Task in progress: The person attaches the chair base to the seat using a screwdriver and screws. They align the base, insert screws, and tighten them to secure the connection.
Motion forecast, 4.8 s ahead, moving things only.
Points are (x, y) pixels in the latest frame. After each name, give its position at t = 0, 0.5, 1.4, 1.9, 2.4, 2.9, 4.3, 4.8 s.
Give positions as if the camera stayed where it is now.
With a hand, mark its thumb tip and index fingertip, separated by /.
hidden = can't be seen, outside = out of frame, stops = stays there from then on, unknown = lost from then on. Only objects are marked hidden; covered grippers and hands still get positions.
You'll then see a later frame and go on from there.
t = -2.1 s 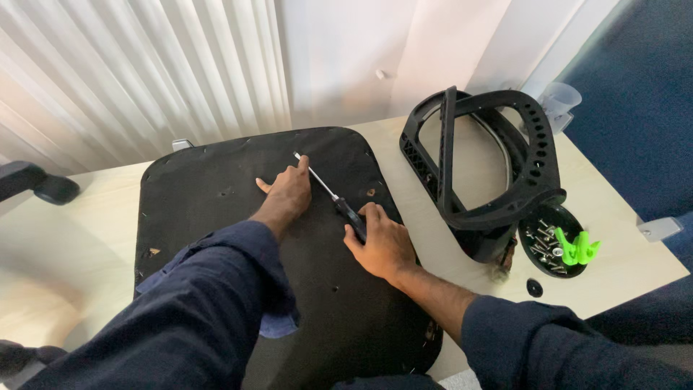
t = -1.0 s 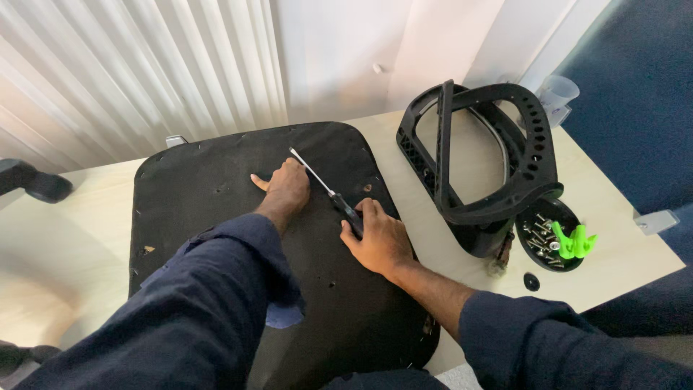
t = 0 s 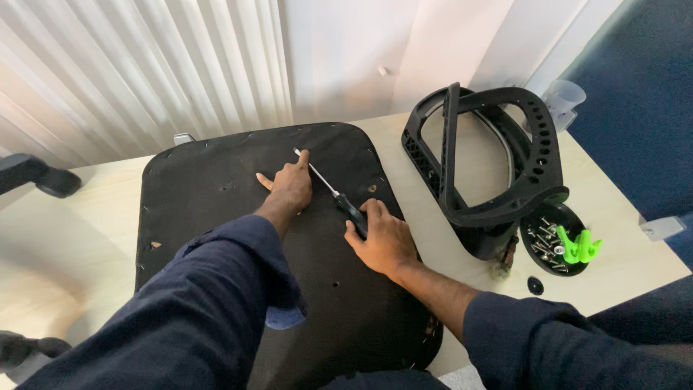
left hand: (297, 184)/(306, 154) (297, 176)/(309, 156) (298, 182)/(307, 156) (299, 174)/(304, 175) (300, 171)/(296, 175) (295, 180)/(294, 174) (274, 245)/(269, 241) (273, 245)/(272, 243)
right hand: (348, 226)/(366, 211) (348, 227)/(366, 213) (348, 227)/(365, 214) (348, 227)/(366, 214) (347, 226)/(365, 213) (347, 227)/(364, 212) (300, 259)/(294, 228) (282, 250)/(282, 239)

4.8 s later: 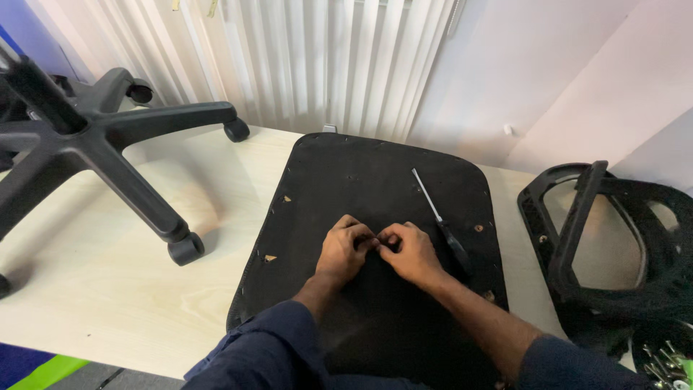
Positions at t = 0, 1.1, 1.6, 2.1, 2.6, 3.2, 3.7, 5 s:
left hand: (374, 241)/(373, 239) (377, 245)/(374, 239) (372, 247)/(374, 239) (369, 244)/(364, 229) (363, 238)/(354, 219) (363, 242)/(351, 219) (367, 245)/(361, 239) (369, 246)/(366, 238)
right hand: (379, 249)/(381, 240) (385, 245)/(389, 236) (378, 249)/(385, 238) (374, 247)/(376, 243) (374, 231)/(372, 225) (366, 234)/(363, 233) (366, 240)/(366, 237) (372, 235)/(374, 234)

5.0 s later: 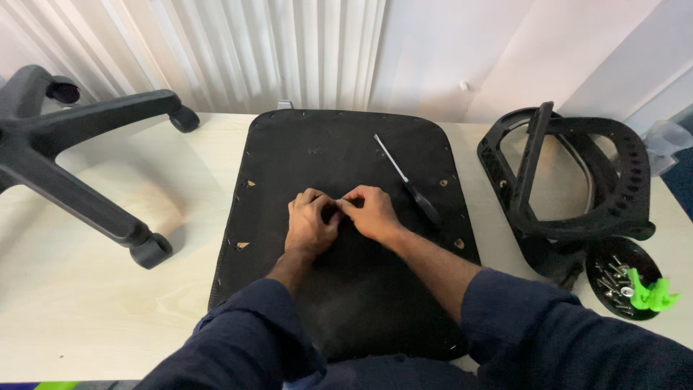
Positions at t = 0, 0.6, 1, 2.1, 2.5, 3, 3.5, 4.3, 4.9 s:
black-handled screwdriver: (406, 182) (406, 182) (406, 182) (419, 198) (422, 200) (399, 207) (389, 215) (370, 220) (223, 242)
wheeled chair base with gas lift and mounting plate: (13, 141) (13, 141) (13, 141) (13, 141) (13, 141) (13, 141) (13, 141) (13, 141) outside
small metal screw: (337, 204) (356, 218) (393, 245) hidden hidden hidden hidden hidden hidden
left hand: (339, 215)/(334, 208) (340, 211)/(329, 211) (333, 216)/(327, 214) (445, 221)/(419, 205) (444, 220)/(421, 202) (396, 245)/(392, 215) (370, 259)/(368, 225) (196, 267)/(184, 257) (122, 248)/(125, 243)
right hand: (339, 204)/(342, 202) (355, 219)/(352, 222) (395, 239)/(389, 240) (609, 284)/(612, 280) (627, 268)/(646, 262) (485, 302)/(499, 308) (373, 237)/(395, 235) (373, 243)/(396, 238) (253, 267)/(266, 271)

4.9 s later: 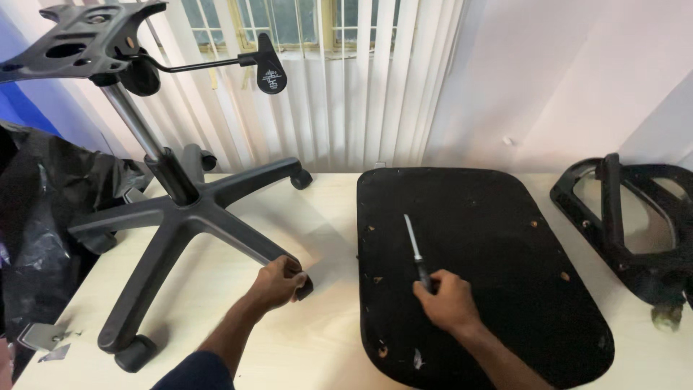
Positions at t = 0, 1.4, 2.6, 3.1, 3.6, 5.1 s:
black-handled screwdriver: (419, 261) (301, 243) stops
wheeled chair base with gas lift and mounting plate: (168, 173) (212, 162) (232, 145) (305, 91) (399, 112) (457, 94)
left hand: (304, 274)/(297, 272) (177, 147)/(192, 148) (188, 94)/(194, 104) (249, 30)/(266, 51) (395, 35)/(406, 57) (478, 74)/(471, 82)
right hand: (419, 287)/(426, 291) (305, 245)/(328, 241) (260, 266)/(273, 265) (350, 225)/(372, 212) (476, 214)/(493, 200) (559, 137)/(543, 128)

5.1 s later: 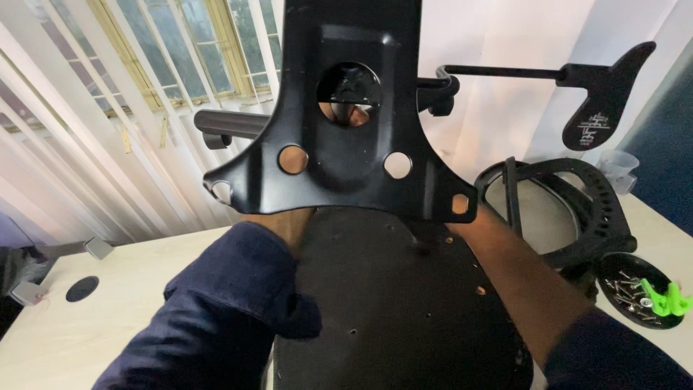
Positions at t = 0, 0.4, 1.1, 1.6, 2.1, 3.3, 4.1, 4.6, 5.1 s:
wheeled chair base with gas lift and mounting plate: (346, 130) (375, 129) (394, 152) (382, 171) (382, 189) (364, 198) (362, 184) (365, 144) (375, 153)
left hand: (317, 126)/(321, 131) (340, 127)/(342, 127) (376, 136)/(375, 130) (396, 165)/(357, 138) (401, 200)/(380, 189) (376, 230)/(363, 223) (402, 267)/(394, 253) (373, 230)/(368, 215) (383, 223)/(372, 214)
right hand: (403, 173)/(392, 165) (471, 137)/(442, 134) (435, 229)/(426, 201) (430, 298)/(423, 268) (420, 330)/(416, 317) (364, 204)/(376, 223) (348, 194)/(350, 194) (342, 153)/(347, 144) (354, 169)/(358, 152)

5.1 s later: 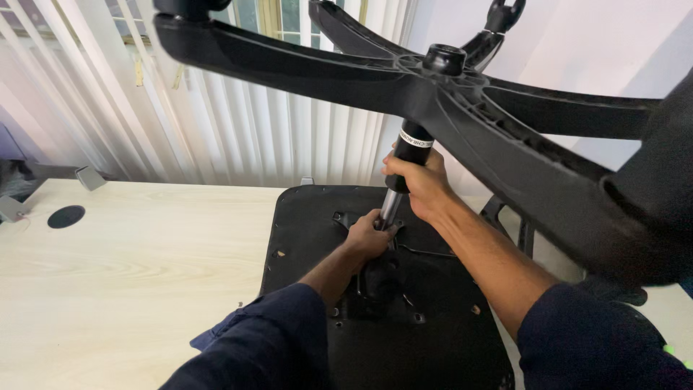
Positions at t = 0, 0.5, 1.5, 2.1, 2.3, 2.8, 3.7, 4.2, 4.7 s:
wheeled chair base with gas lift and mounting plate: (409, 154) (405, 168) (407, 173) (414, 176) (411, 172) (414, 174) (408, 170) stops
left hand: (396, 229)/(386, 216) (360, 258)/(353, 254) (347, 332)/(353, 305) (349, 327)/(355, 302) (355, 327)/(353, 302) stops
right hand: (386, 167)/(394, 149) (383, 175)/(390, 162) (384, 180)/(391, 168) (393, 189)/(414, 171) (391, 198)/(425, 167) (392, 158)/(407, 155) (386, 156)/(398, 156) (389, 157)/(408, 142) (389, 156)/(409, 139)

